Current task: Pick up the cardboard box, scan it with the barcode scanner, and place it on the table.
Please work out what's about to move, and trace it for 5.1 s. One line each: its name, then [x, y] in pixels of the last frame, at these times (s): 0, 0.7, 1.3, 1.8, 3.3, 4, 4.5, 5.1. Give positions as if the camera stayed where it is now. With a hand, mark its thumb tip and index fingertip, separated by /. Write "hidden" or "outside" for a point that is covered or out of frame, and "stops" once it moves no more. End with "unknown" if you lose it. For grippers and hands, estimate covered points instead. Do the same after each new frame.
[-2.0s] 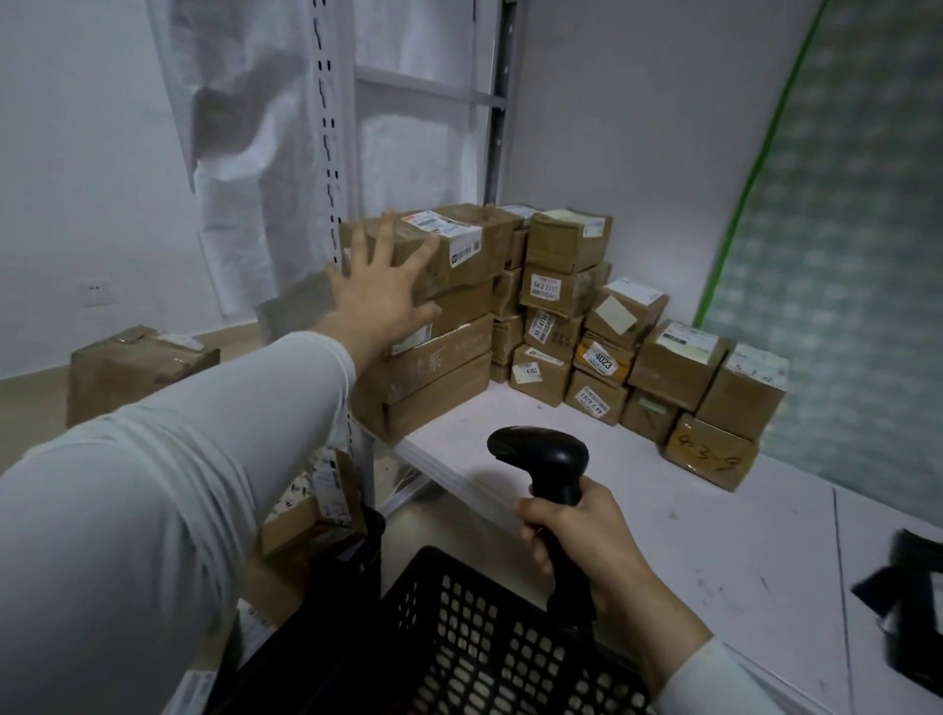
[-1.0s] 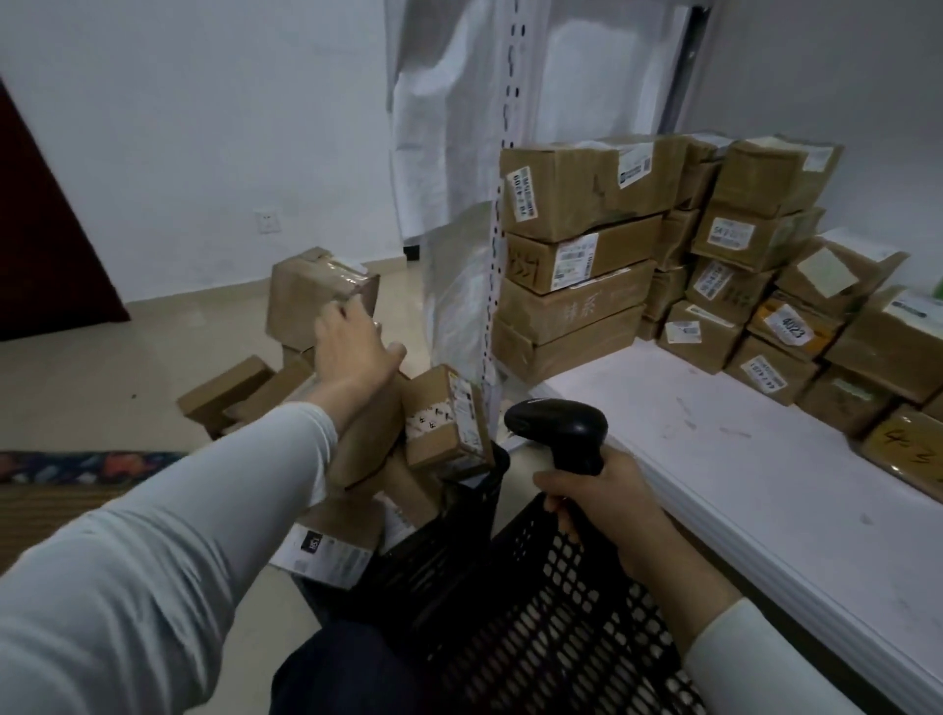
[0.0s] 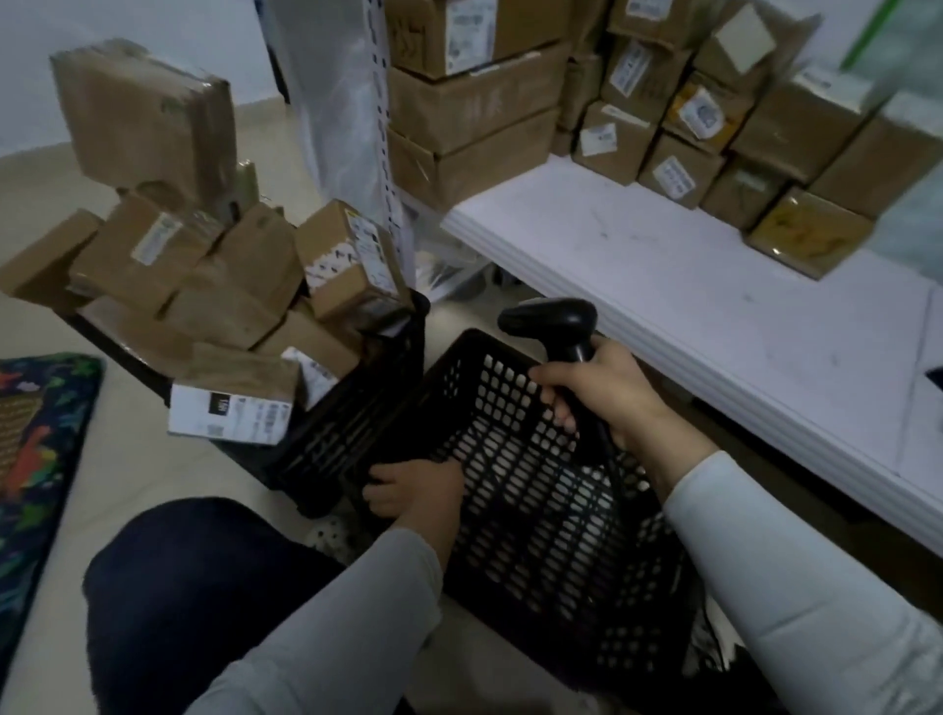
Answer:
black barcode scanner: [563, 339] [719, 376] [729, 363] [577, 345] [574, 336] [619, 343] [682, 389] [744, 420]
empty black plastic crate: [530, 509] [548, 461] [582, 425] [620, 461] stops
black crate of parcels: [280, 398] [280, 398] [280, 398] [263, 382] [290, 401] [324, 434] [359, 458] [400, 500]
cardboard box with 032 label: [147, 125] [147, 125] [147, 125] [147, 125] [178, 151] [221, 173] [268, 205] [328, 251]
cardboard box with patterned tape: [351, 265] [351, 265] [351, 265] [351, 265] [384, 282] [423, 313] [457, 342] [506, 377]
small cardboard box marked 4-2-8: [144, 248] [144, 248] [144, 248] [144, 248] [178, 273] [224, 311] [260, 347] [320, 405]
left hand: [440, 469]/[375, 477] [528, 506]/[496, 509] [613, 454]/[596, 429] [424, 402]/[398, 364] [413, 417]/[395, 400] [462, 460]/[440, 433] [497, 505]/[480, 484] [560, 567]/[540, 546]
right hand: [529, 372]/[543, 367] [678, 401]/[694, 394] [695, 384]/[706, 370] [549, 377]/[559, 363] [549, 368]/[556, 356] [588, 376]/[600, 366] [648, 424]/[663, 413] [708, 456]/[725, 446]

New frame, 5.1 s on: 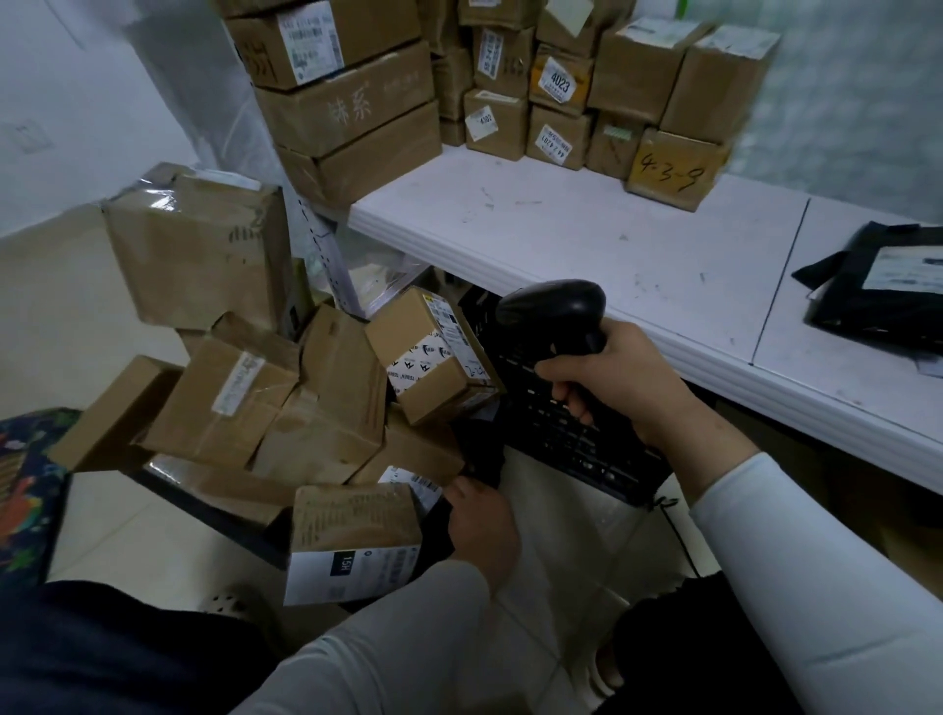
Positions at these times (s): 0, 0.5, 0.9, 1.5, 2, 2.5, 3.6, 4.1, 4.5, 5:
black barcode scanner: [563, 327] [593, 330] [543, 273] [429, 224] [476, 221] [510, 221] [827, 201] [821, 193] [773, 163] [724, 160]
black crate of parcels: [346, 486] [366, 508] [402, 471] stops
cardboard box with 032 label: [202, 251] [238, 274] [221, 265] [221, 265] [242, 248] [262, 252] [635, 199] [633, 211] [595, 196] [584, 197]
cardboard box with patterned tape: [432, 355] [472, 372] stops
small cardboard box marked 4-2-8: [224, 392] [276, 421] [296, 421] stops
left hand: [484, 516]/[468, 502] [537, 540]/[520, 515] [514, 431]/[512, 431] [312, 219]/[124, 152] [348, 255]/[189, 168] [369, 275]/[216, 183] [614, 327]/[642, 209] [684, 190]/[606, 146] [624, 182]/[543, 151] [634, 174]/[575, 226]
right hand: [538, 366]/[553, 355] [567, 373]/[581, 358] [514, 322]/[529, 306] [407, 278]/[419, 262] [450, 270]/[461, 255] [482, 272]/[495, 258] [760, 231]/[780, 221] [760, 215]/[780, 209] [698, 184]/[701, 200] [655, 181]/[664, 187]

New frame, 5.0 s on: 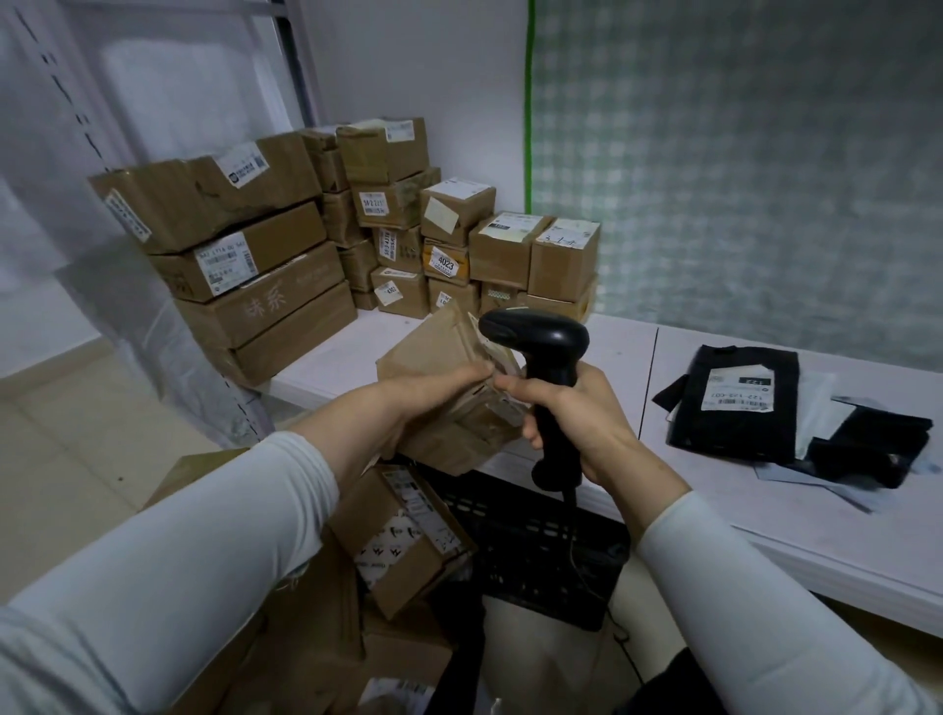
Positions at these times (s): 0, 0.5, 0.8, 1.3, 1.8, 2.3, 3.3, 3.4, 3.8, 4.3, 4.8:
black barcode scanner: [547, 357] [571, 370] [563, 365] [568, 355] [567, 348] [551, 351] [471, 357] [470, 358] [463, 370] [457, 404] [474, 420]
cardboard box with 032 label: [454, 386] [415, 364] [410, 338] [396, 336] [395, 335] [372, 333] [346, 314] stops
left hand: [490, 364]/[459, 398] [411, 383]/[404, 390] [412, 378]/[368, 344] [399, 384]/[324, 318] [399, 380]/[322, 320] [362, 310]/[385, 334] [335, 321]/[354, 288] [337, 325]/[353, 289] [329, 348]/[322, 290] [370, 452]/[347, 467] [407, 467]/[364, 480]
right hand: [499, 378]/[512, 375] [530, 401]/[542, 390] [521, 399]/[527, 395] [519, 388]/[525, 410] [518, 379]/[524, 400] [506, 378]/[512, 388] [438, 383]/[447, 388] [438, 384]/[447, 388] [434, 398]/[443, 405] [426, 434]/[433, 451] [443, 450]/[451, 465]

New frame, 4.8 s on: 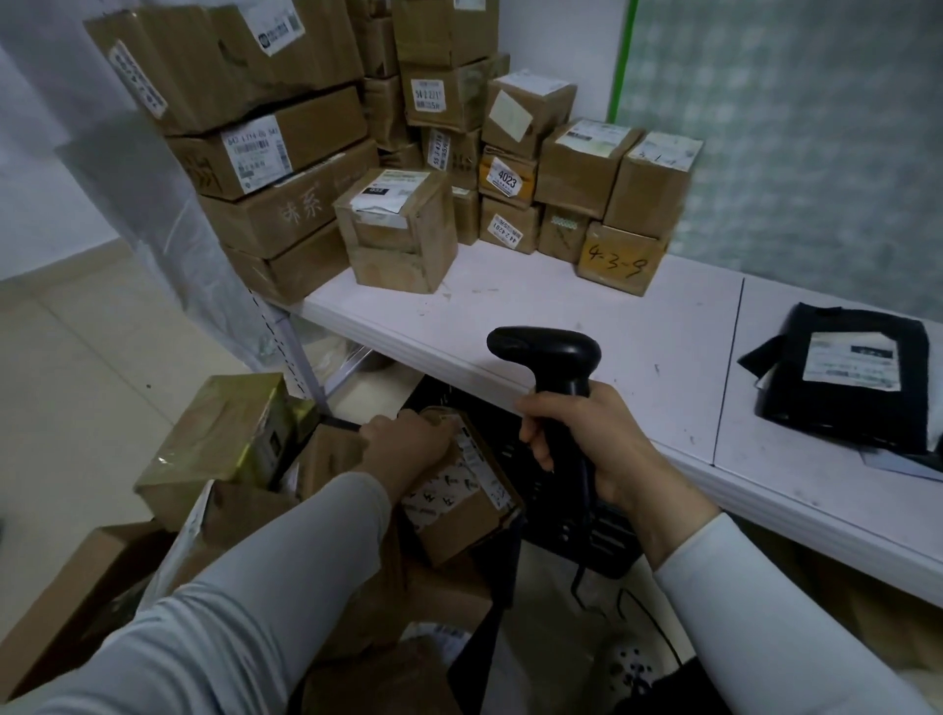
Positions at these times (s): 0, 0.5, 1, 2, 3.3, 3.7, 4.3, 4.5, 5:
black barcode scanner: [557, 373] [573, 378] [588, 387] [580, 398] [583, 359] [574, 362] [542, 401] [524, 414] [429, 407]
cardboard box with patterned tape: [454, 486] [456, 480] [425, 436] [386, 363] [481, 273] [484, 252] [476, 255] stops
left hand: [455, 411]/[405, 419] [478, 406]/[394, 419] [421, 364]/[371, 363] [372, 297]/[307, 298] [475, 316]/[483, 262] [506, 284]/[505, 235] [374, 392]/[355, 387] [344, 417]/[319, 414] [259, 444]/[196, 454]
right hand: [516, 404]/[526, 423] [532, 407]/[540, 423] [537, 421]/[545, 441] [523, 444]/[536, 453] [540, 390]/[549, 400] [534, 390]/[541, 397] [504, 433]/[511, 437] [485, 450]/[492, 455] [392, 449]/[400, 455]

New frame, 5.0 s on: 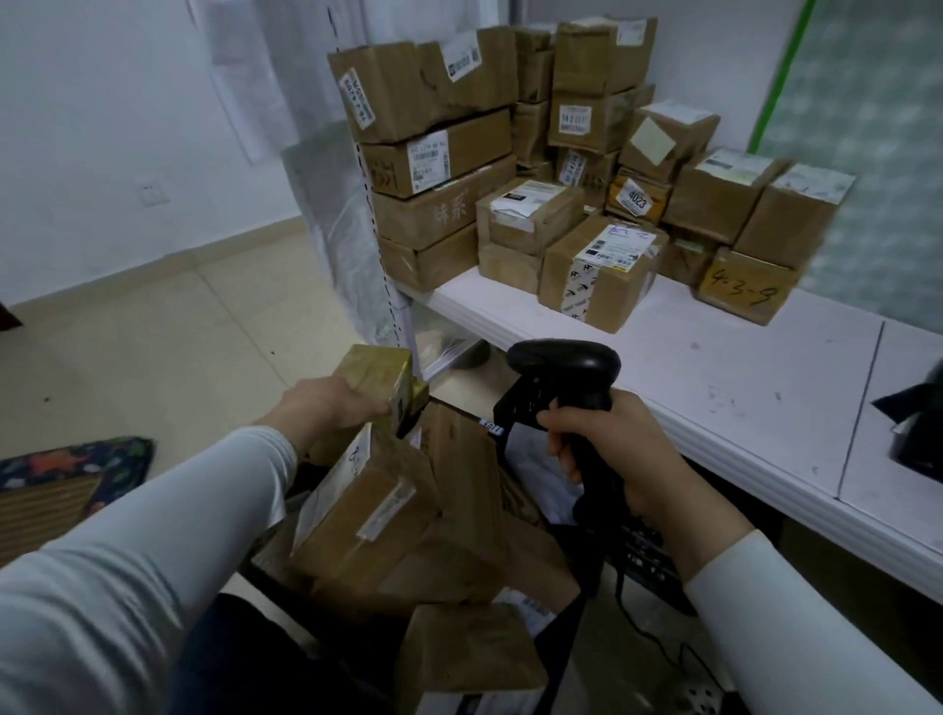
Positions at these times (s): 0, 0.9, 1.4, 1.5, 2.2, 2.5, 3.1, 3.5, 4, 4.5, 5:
black barcode scanner: [576, 385] [600, 361] [696, 379] [699, 384] [691, 421] [682, 412] [692, 371] [692, 337] [665, 341] [677, 361] [654, 373]
cardboard box with yellow tape: [362, 395] [397, 306] [512, 319] [521, 326] [496, 372] [494, 371] [516, 333] [521, 189] [499, 249] [513, 277] [515, 271]
left hand: [404, 402]/[346, 404] [371, 304]/[347, 311] [487, 300]/[473, 304] [512, 305]/[487, 302] [547, 312]/[503, 297] [538, 304]/[502, 296] [532, 255]/[489, 284] [478, 144]/[480, 191] [509, 244]/[502, 293] [545, 269]/[530, 284] [530, 290]/[521, 299]
right hand: [538, 416]/[544, 422] [553, 398]/[559, 389] [645, 424]/[655, 416] [653, 433]/[666, 417] [669, 466]/[692, 449] [660, 461]/[687, 447] [652, 420]/[677, 421] [639, 378]/[657, 391] [625, 375]/[634, 388] [636, 397]/[646, 412] [619, 411]/[624, 418]

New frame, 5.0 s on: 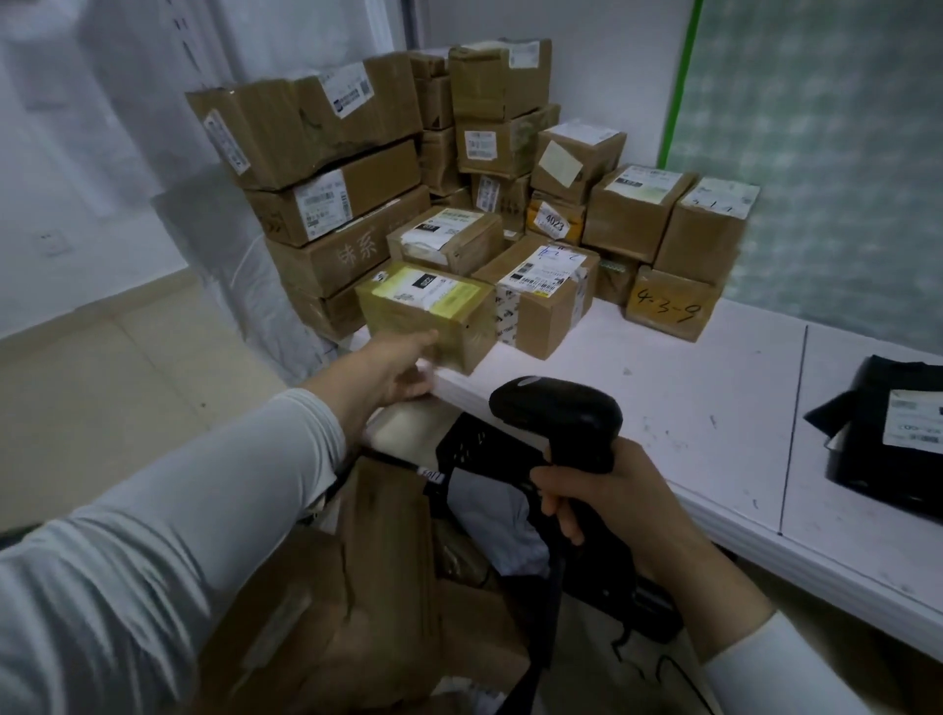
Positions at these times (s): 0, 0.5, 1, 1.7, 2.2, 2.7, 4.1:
black barcode scanner: [570, 427] [495, 488] [503, 486] [706, 456] [743, 453] [721, 450] [644, 485]
small cardboard box marked 4-2-8: [273, 619] [269, 608] [325, 533] [576, 459] [617, 435] [548, 413] [471, 408]
left hand: [441, 334]/[435, 344] [310, 576]/[320, 466] [302, 511]/[308, 470] [602, 377]/[575, 420] [617, 474]/[599, 449] [512, 383]/[515, 383] [477, 344]/[459, 344]
right hand: [536, 476]/[542, 482] [467, 541]/[476, 545] [462, 541]/[469, 526] [646, 467]/[656, 463] [685, 457]/[700, 454] [669, 502]/[679, 486] [612, 539]/[636, 533]

